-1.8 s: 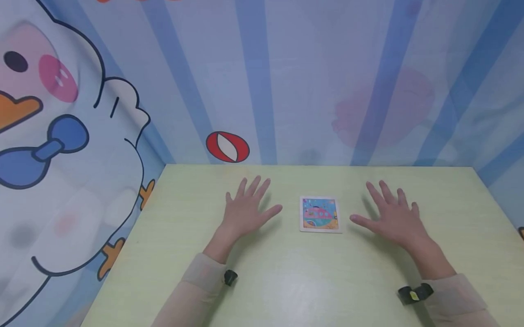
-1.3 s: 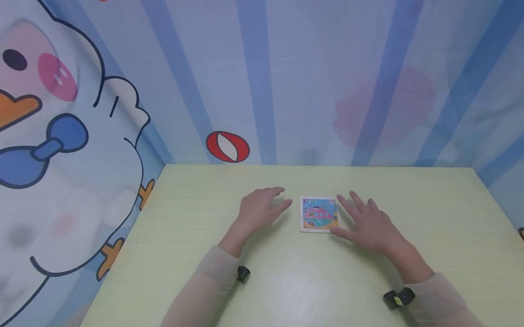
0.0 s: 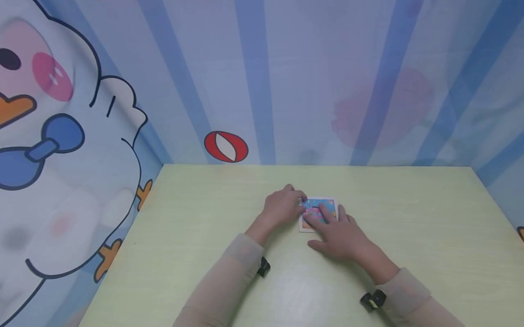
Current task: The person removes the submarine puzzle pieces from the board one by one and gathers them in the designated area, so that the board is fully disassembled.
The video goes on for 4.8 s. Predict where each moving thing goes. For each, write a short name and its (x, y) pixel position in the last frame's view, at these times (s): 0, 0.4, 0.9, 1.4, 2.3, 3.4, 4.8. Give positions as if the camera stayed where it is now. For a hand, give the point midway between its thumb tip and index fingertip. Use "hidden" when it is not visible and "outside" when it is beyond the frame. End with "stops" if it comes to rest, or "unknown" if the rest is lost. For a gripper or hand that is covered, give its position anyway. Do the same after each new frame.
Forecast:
blue corner puzzle piece with pink spot: (307, 203) (307, 203) (307, 203) (307, 203) (290, 199) (251, 198) (250, 198)
left hand: (302, 201) (303, 202) (303, 202) (302, 200) (286, 194) (249, 193) (300, 198)

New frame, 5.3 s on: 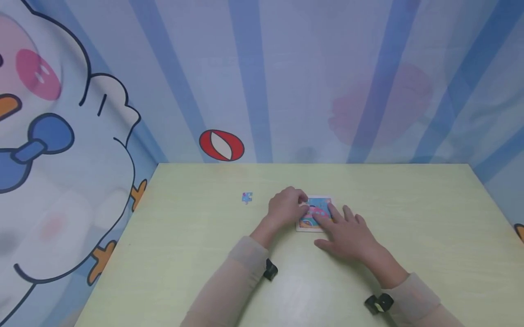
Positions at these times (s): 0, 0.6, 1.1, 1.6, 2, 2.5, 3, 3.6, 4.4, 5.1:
blue edge puzzle piece with dark mark: (314, 202) (314, 202) (314, 201) (301, 194) (277, 191) (266, 194) stops
left hand: (303, 200) (304, 201) (304, 198) (293, 191) (270, 189) (259, 192) (260, 192) (273, 193) (307, 201) (316, 204)

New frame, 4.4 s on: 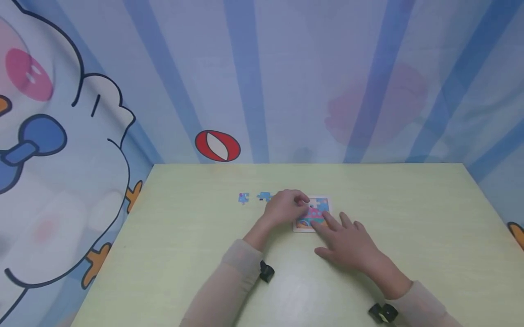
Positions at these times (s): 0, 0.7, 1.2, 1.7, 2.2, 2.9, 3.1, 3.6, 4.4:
light blue corner puzzle piece: (323, 203) (323, 203) (323, 202) (323, 202) (310, 197) (284, 192) (283, 195) (285, 197) hidden
left hand: (304, 201) (313, 204) (314, 202) (315, 200) (304, 196) (279, 190) (278, 192) (278, 194) (289, 202)

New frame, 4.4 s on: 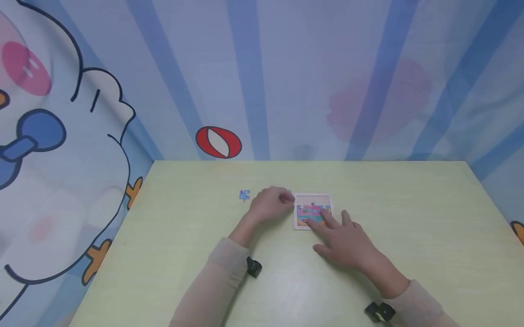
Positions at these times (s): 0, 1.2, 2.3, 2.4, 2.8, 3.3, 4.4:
pink submarine tail puzzle piece: (302, 210) (302, 210) (292, 206) (287, 205) (267, 205) (248, 207) (245, 209)
left hand: (290, 199) (297, 205) (285, 197) (280, 196) (262, 195) (245, 198) (250, 196)

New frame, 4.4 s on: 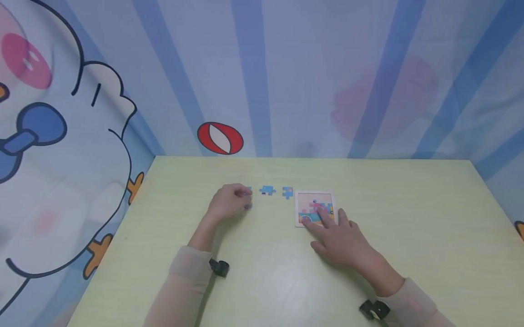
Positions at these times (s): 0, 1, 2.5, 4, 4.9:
pink submarine body puzzle piece: (314, 207) (314, 207) (316, 207) (266, 204) (266, 205)
left hand: (252, 194) (298, 198) (307, 200) (262, 196) (261, 196)

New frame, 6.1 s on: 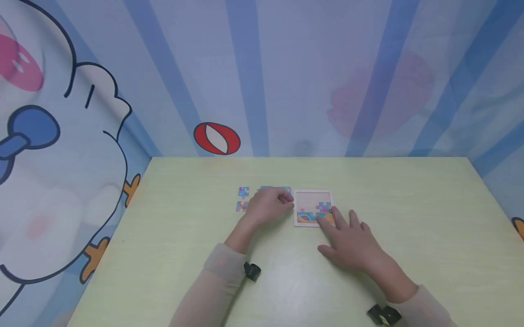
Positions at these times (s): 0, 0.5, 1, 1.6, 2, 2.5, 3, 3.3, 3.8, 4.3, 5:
pink and blue submarine nose puzzle piece: (323, 207) (323, 207) (323, 207) (325, 207) (324, 207) (309, 205) (288, 206) (286, 207) (287, 207) hidden hidden
left hand: (290, 200) (306, 200) (314, 201) (315, 200) (315, 199) (300, 199) (282, 199) (278, 200) (282, 201) (293, 205) (297, 210)

